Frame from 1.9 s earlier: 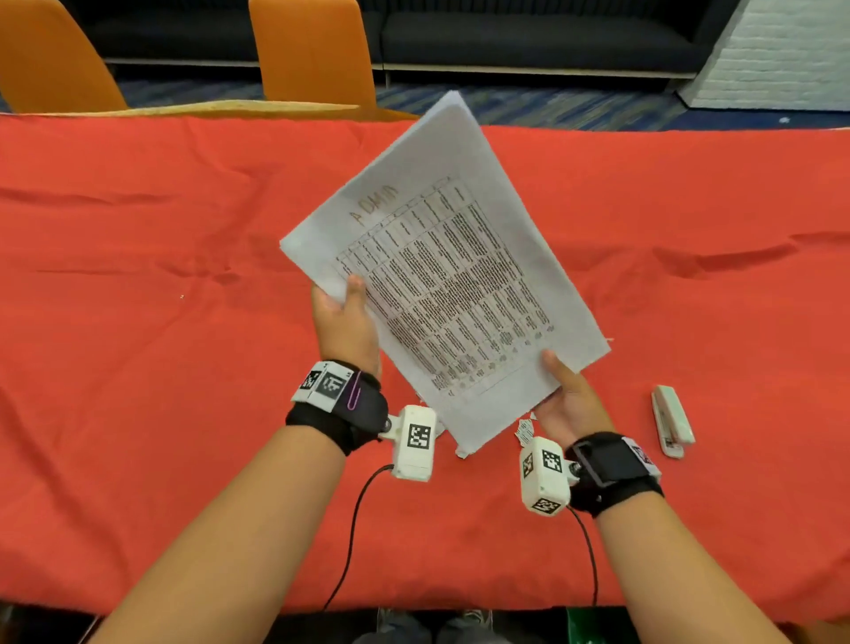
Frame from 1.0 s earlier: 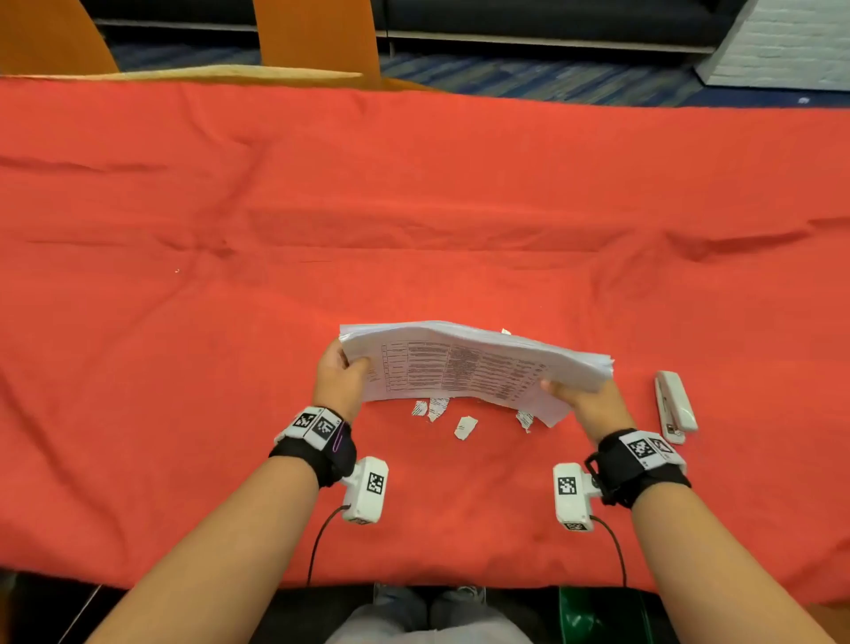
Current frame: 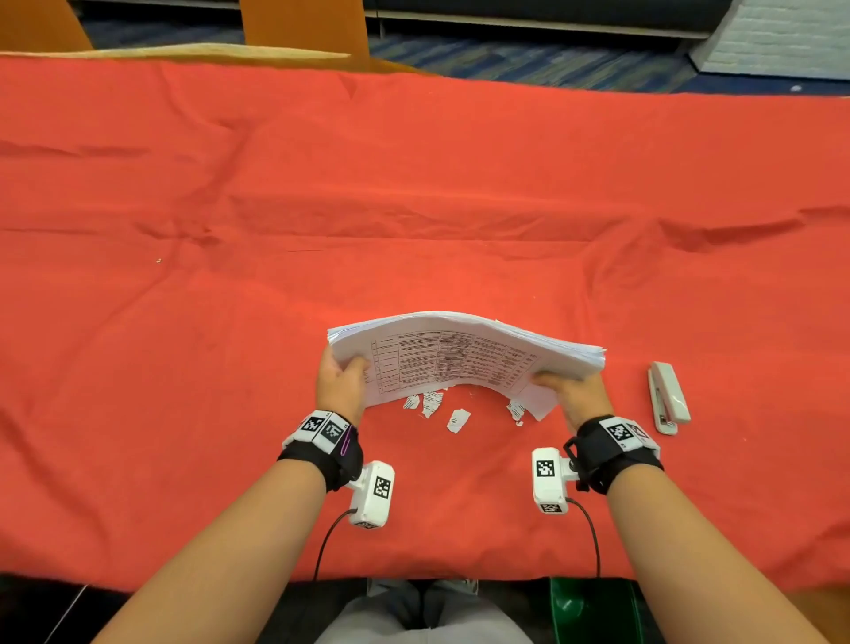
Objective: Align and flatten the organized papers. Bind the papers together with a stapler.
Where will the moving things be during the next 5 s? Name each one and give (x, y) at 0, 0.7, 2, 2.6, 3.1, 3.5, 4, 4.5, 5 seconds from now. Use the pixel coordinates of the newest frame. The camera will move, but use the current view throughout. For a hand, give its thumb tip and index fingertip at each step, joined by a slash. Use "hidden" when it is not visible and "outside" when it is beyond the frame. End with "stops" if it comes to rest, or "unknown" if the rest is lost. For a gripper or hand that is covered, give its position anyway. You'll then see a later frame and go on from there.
stack of printed papers: (460, 353) (484, 329) (481, 429) (487, 431) (486, 430) (485, 430) (490, 435) (486, 440) (488, 443)
white stapler: (668, 396) (668, 396) (668, 396) (668, 396) (666, 388) (665, 383) (493, 279) (448, 298) (441, 300)
left hand: (362, 361)/(359, 338) (379, 321)/(379, 305) (427, 342)/(429, 338) (429, 355)/(435, 358) (431, 372)/(434, 362) (431, 373)/(434, 363) (432, 375)/(434, 358) stops
right hand: (531, 382)/(536, 354) (553, 355)/(559, 332) (505, 355)/(510, 350) (517, 360)/(519, 353) (594, 333)/(608, 325) (655, 380)/(681, 397) (477, 273)/(490, 270) (433, 291)/(440, 294) (422, 284)/(432, 300)

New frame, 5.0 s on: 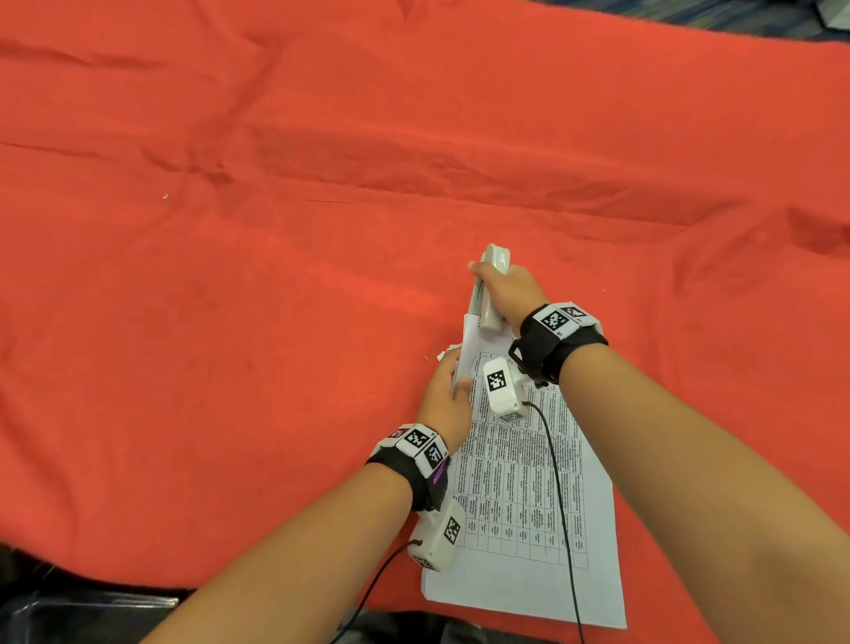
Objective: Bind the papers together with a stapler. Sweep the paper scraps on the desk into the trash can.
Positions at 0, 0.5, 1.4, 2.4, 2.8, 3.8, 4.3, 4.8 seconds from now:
stack of printed papers: (525, 469) (532, 474) (521, 456) (320, 396) stops
white stapler: (491, 285) (493, 284) (553, 248) (706, 428) stops
left hand: (470, 377)/(472, 346) (474, 383)/(484, 356) (443, 464)/(458, 446) (249, 409)/(245, 397) unknown
right hand: (467, 260)/(477, 282) (473, 265)/(486, 282) (534, 239)/(566, 232) (687, 421)/(726, 408) unknown

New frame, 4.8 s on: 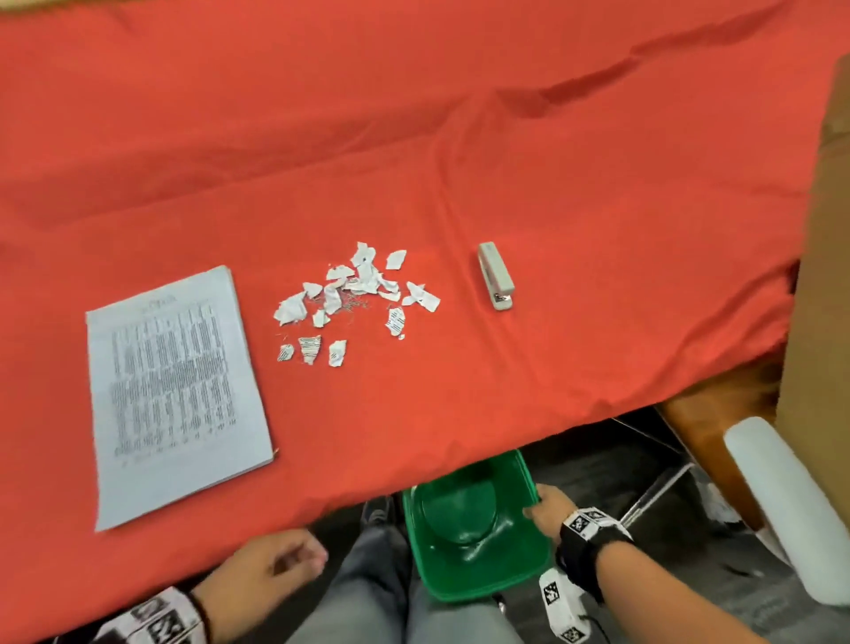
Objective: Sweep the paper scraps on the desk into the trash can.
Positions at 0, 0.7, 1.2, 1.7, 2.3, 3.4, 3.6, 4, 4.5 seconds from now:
green plastic trash can: hidden (432, 518) (456, 522) (432, 517) (435, 517) (440, 535) (438, 531) (435, 521) (438, 522)
pile of torn paper scraps: (351, 295) (351, 295) (351, 295) (351, 295) (351, 295) (365, 287) (367, 292) (366, 289) (383, 301)

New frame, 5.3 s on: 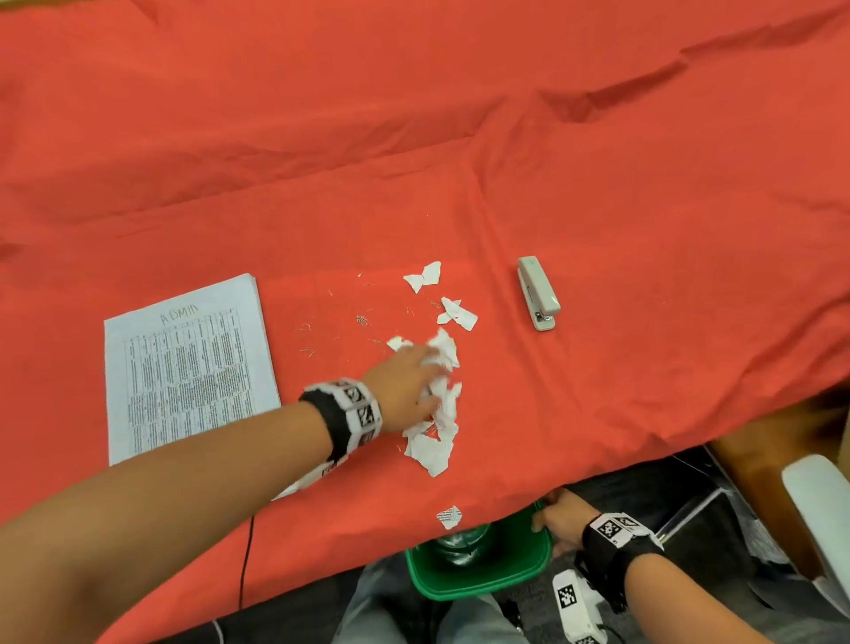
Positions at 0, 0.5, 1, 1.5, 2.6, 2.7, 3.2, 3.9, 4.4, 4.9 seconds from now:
green plastic trash can: (478, 552) (485, 554) (476, 548) (501, 547) (501, 555) (485, 559) (480, 555) (476, 554) (486, 555) (494, 554)
pile of torn paper scraps: (436, 392) (436, 405) (447, 414) (448, 406) (444, 399) (444, 399) (487, 457) (398, 379) stops
left hand: (439, 396)/(448, 372) (451, 309)/(450, 280) (434, 417)/(451, 392) (466, 554)/(479, 509) (476, 565)/(490, 543) (476, 508)/(485, 494) (476, 507)/(482, 447) (440, 476)/(436, 427) (469, 518)/(485, 474) (471, 542)/(490, 525)
right hand: (536, 531)/(527, 512) (547, 536)/(528, 511) (537, 531)/(523, 515) (537, 532)/(527, 518) (531, 545)/(516, 526) stops

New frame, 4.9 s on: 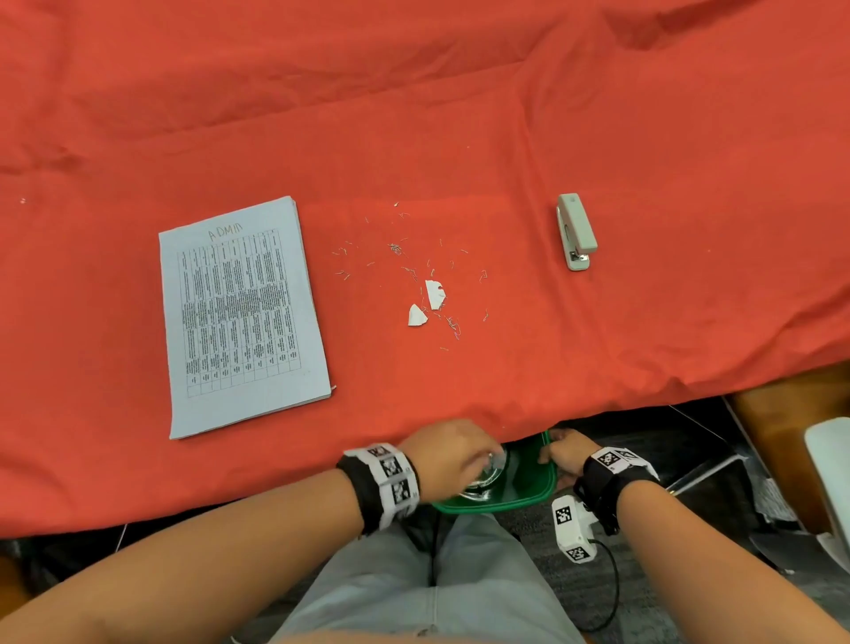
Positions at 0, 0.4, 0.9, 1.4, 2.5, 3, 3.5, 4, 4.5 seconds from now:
pile of torn paper scraps: (428, 303) (438, 297) (456, 380) (456, 380) (456, 380) (456, 380) (456, 380) (470, 378) (456, 381)
left hand: (486, 452)/(505, 441) (447, 323)/(435, 278) (409, 303)/(400, 265) (450, 365)/(438, 309) (396, 238)/(368, 209) (450, 331)/(457, 290) (433, 248)/(412, 210) (477, 389)/(487, 337) (476, 298)/(472, 256)
right hand: (544, 466)/(532, 454) (545, 465)/(535, 456) (542, 459)/(542, 450) (545, 464)/(542, 458) (557, 465)/(542, 448) (557, 473)/(538, 455) (565, 476)/(547, 460) (563, 477)/(544, 458) (566, 486)/(547, 470)

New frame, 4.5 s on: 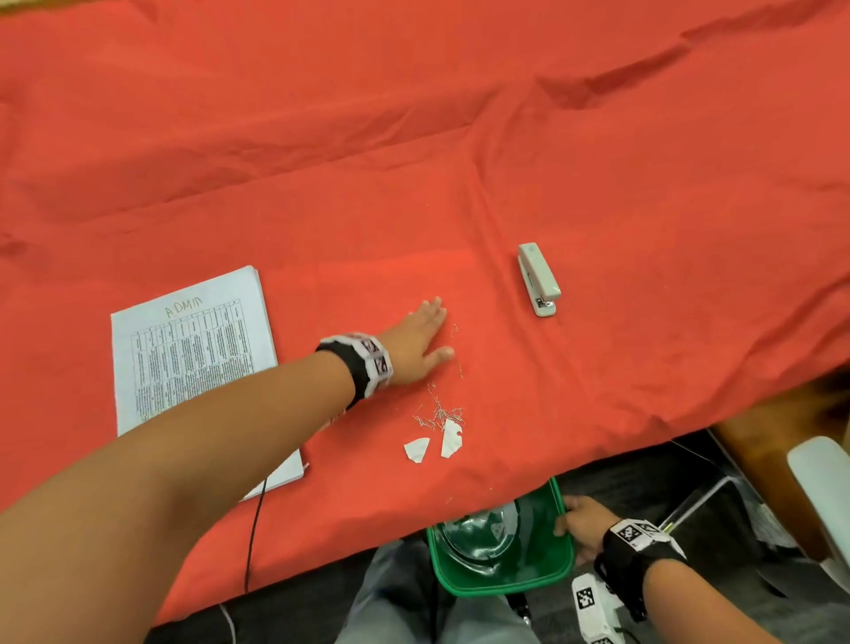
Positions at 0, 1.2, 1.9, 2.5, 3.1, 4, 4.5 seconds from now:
green plastic trash can: (499, 540) (498, 535) (496, 534) (495, 532) (483, 537) stops
pile of torn paper scraps: (437, 442) (461, 467) (465, 461) (463, 466) (464, 463) (486, 530) (486, 530)
left hand: (448, 354)/(441, 311) (480, 488)/(483, 427) (467, 472)/(465, 414) (483, 429)/(478, 384) (462, 480)/(440, 418) (485, 497)/(480, 433) (487, 500)/(490, 440)
right hand: (564, 542)/(542, 525) (562, 534)/(543, 522) (562, 530)/(541, 514) (558, 523)/(537, 507) (541, 525)/(527, 515) stops

